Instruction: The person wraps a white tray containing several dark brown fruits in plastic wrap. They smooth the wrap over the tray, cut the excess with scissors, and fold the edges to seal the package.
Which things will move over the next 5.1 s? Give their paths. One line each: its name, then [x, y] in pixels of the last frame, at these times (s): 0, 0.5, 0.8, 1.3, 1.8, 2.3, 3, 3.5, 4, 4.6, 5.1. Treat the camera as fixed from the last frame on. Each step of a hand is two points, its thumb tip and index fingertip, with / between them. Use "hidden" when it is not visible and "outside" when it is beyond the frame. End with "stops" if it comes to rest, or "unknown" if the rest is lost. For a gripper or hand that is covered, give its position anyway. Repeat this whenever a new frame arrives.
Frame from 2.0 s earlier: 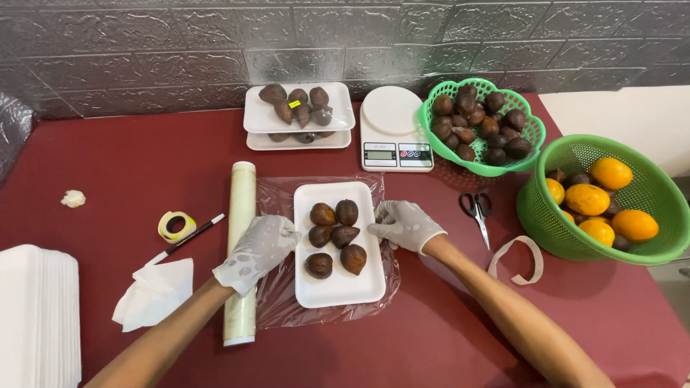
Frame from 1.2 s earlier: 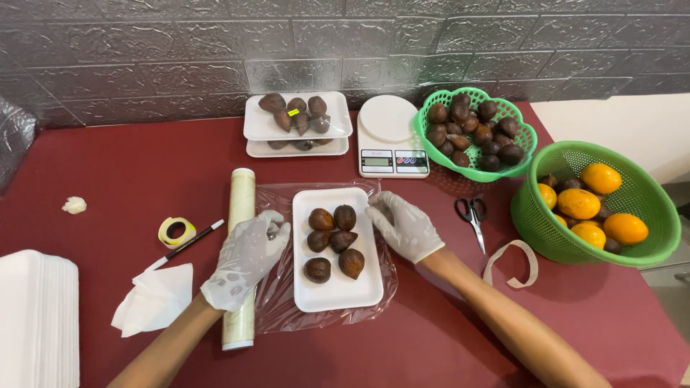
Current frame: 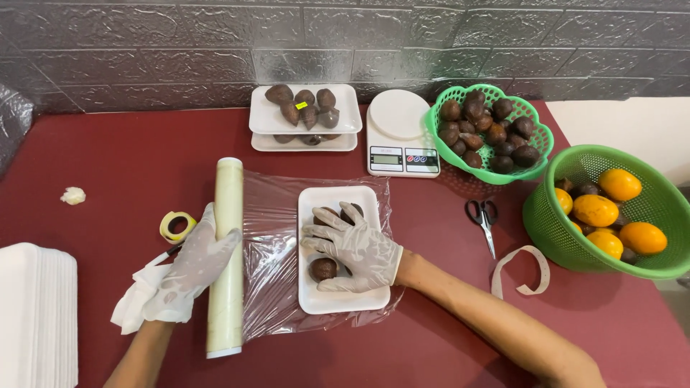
roll of plastic wrap: [227, 255] [249, 244] [274, 232] [296, 232] [363, 234] [383, 239] [402, 240] [416, 241] stops
left hand: [248, 231]/[219, 203] [271, 213]/[239, 179] [305, 190]/[272, 158] [324, 198]/[284, 159] [392, 222]/[350, 179] [349, 215]/[344, 199] [311, 227]/[309, 213] [310, 226]/[307, 209] [311, 226]/[307, 205] [307, 221]/[304, 194] [320, 180]/[320, 164]
right hand: [319, 293]/[308, 245] [319, 290]/[309, 246] [320, 285]/[311, 246] [323, 295]/[318, 234] [380, 190]/[371, 216] [358, 220]/[376, 220] [380, 226]/[401, 213] [400, 207]/[419, 192] [398, 226]/[403, 198] [399, 238]/[402, 199] [401, 237]/[403, 199]

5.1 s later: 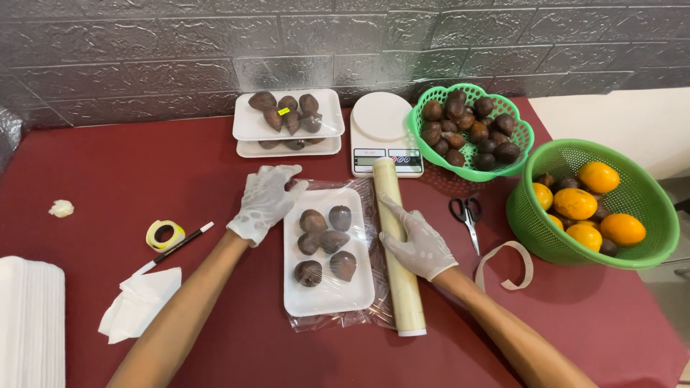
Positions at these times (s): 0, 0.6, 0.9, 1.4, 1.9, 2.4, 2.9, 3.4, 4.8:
left hand: [303, 184]/[303, 168] [306, 181]/[307, 169] [304, 175]/[305, 164] [353, 152]/[364, 177] [358, 153]/[366, 180] [369, 318]/[381, 288] [345, 382]/[339, 327] [327, 369]/[318, 320] [396, 346]/[388, 291]

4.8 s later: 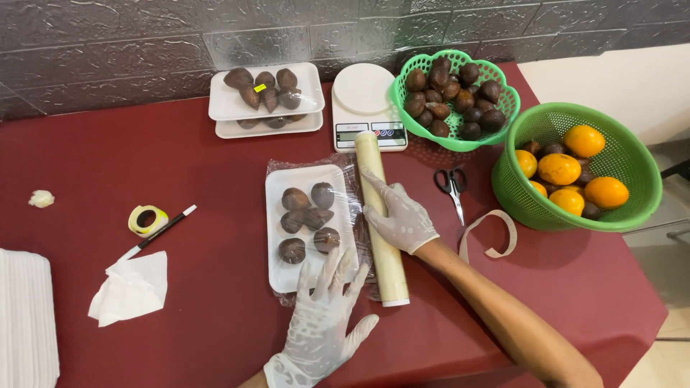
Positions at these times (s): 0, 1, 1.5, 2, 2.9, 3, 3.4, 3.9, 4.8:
white foam tray with six brown fruits: [310, 227] [312, 229] [313, 227] [311, 228] [308, 252] stops
roll of plastic wrap: [381, 217] [388, 218] [388, 217] [386, 218] [368, 196] [362, 191] [353, 193] [346, 190] [337, 187]
left hand: [378, 315]/[368, 263] [378, 317]/[366, 266] [292, 232]/[295, 209] [266, 204]/[267, 204] [258, 253]/[256, 261] [256, 256]/[257, 267] [232, 250]/[233, 261] [290, 169]/[295, 145] [250, 229]/[257, 219]
right hand: [369, 207]/[365, 168] [373, 213]/[372, 168] [373, 208]/[374, 166] [364, 212]/[378, 167] [345, 202]/[343, 155] [338, 200]/[336, 157] [336, 201]/[328, 156] [361, 211]/[360, 173] [356, 205]/[352, 174]

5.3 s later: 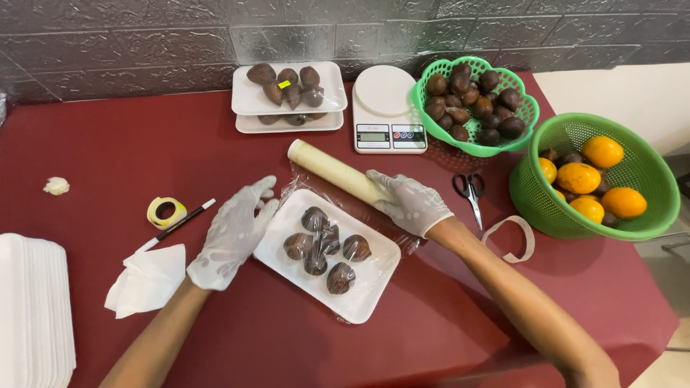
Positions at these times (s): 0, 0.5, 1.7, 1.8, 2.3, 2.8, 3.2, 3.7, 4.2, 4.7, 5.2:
black-handled scissors: [472, 197] [472, 197] [470, 205] [472, 205] [484, 215] [487, 215] [458, 256] [440, 247] [427, 238] [421, 231] [417, 226]
curled strip of label backing paper: [511, 236] [511, 236] [511, 236] [511, 236] [511, 236] [511, 236] [530, 226] [517, 220] [485, 202] [477, 202] [477, 202]
left hand: [272, 202]/[270, 182] [318, 167]/[325, 147] [319, 162]/[324, 146] stops
right hand: [377, 206]/[374, 173] [424, 202]/[422, 172] [471, 202]/[460, 194] [473, 200]/[460, 194] [482, 207]/[473, 203] [502, 232]/[485, 209] [458, 255]/[453, 272] [439, 259]/[433, 258] [424, 247]/[424, 252] [417, 240]/[423, 249] [413, 235]/[428, 250]

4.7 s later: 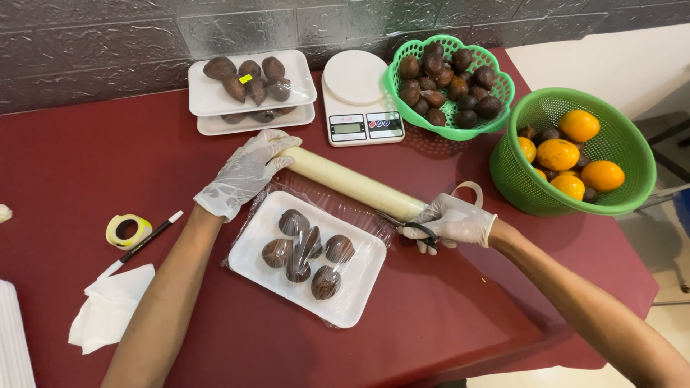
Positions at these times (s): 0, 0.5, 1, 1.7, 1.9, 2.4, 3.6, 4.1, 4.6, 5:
black-handled scissors: [405, 226] [401, 223] [397, 222] [385, 214] [382, 215] [375, 213] [346, 198] [334, 192] [321, 185] [312, 182]
left hand: [293, 158]/[298, 141] [291, 158]/[298, 140] [291, 159]/[297, 141] [292, 158]/[297, 140] [291, 158]/[297, 141] [292, 159]/[298, 142] [292, 158]/[297, 139] [292, 156]/[296, 137] [291, 152]/[294, 137] [292, 139]/[291, 129]
right hand: [402, 237]/[409, 244] [397, 233]/[415, 247] [391, 232]/[409, 243] [382, 220]/[402, 233] [378, 222]/[396, 232] [371, 223]/[388, 234] [346, 210]/[360, 217] [333, 201]/[345, 209] [322, 195]/[333, 200] [314, 193]/[326, 197]

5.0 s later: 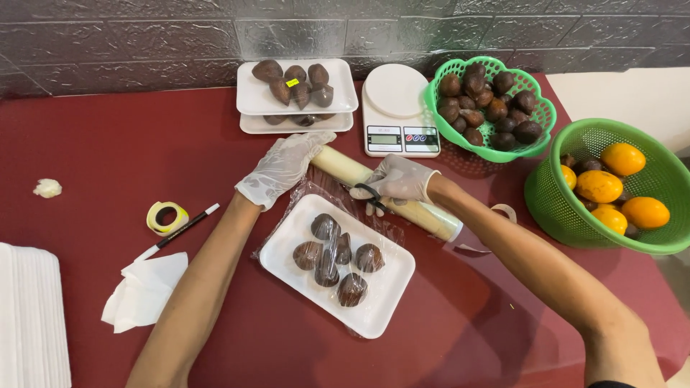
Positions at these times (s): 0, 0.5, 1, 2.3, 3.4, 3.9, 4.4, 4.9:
roll of plastic wrap: [387, 191] [385, 191] [379, 191] [357, 167] stops
black-handled scissors: [353, 189] [332, 178] [317, 170] [455, 225] stops
left hand: [337, 144]/[334, 135] [334, 140]/[334, 133] [324, 139]/[330, 131] [302, 152]/[297, 121] [314, 177]/[311, 169] [321, 183]/[318, 178] [322, 189]/[319, 185] [312, 194]/[308, 189]
right hand: [354, 199]/[364, 204] [334, 189]/[340, 195] [316, 178]/[324, 184] [470, 242]/[466, 223] [321, 193]/[320, 182] [334, 195]/[332, 188] [344, 210]/[346, 199] [355, 215]/[355, 207]

